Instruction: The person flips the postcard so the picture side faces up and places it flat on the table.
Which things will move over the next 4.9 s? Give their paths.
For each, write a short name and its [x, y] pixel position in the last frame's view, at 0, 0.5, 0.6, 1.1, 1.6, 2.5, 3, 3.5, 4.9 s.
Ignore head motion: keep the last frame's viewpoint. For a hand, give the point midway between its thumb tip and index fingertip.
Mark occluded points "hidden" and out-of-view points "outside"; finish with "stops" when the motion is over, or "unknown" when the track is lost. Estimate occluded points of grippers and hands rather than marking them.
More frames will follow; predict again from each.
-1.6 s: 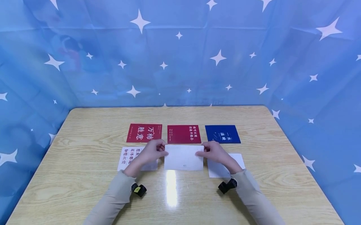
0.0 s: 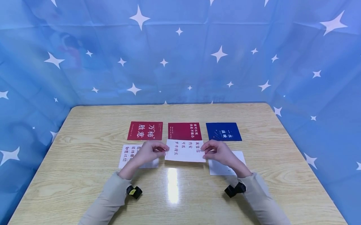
left hand: [171, 152] [171, 154] [171, 154] [172, 156] [173, 155] [203, 153] [214, 152] [216, 155] [217, 154]
right hand: [207, 154] [206, 156] [206, 156] [205, 158] [205, 157] [225, 150] [237, 150] [244, 153] [248, 157]

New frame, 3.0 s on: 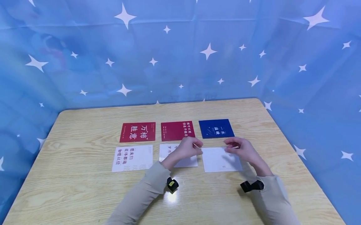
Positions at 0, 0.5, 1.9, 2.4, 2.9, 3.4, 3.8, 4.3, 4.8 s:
white postcard with dense red and pale Chinese text: [222, 159] [222, 159] [222, 160] [225, 153] [225, 150] [227, 147] [226, 146] [225, 150] [225, 152]
left hand: [207, 149] [210, 152] [211, 152] [213, 148] [212, 148] [213, 146] [214, 148] [214, 153] [215, 154]
right hand: [230, 146] [237, 149] [240, 152] [246, 151] [250, 151] [252, 148] [250, 149] [249, 152] [246, 153]

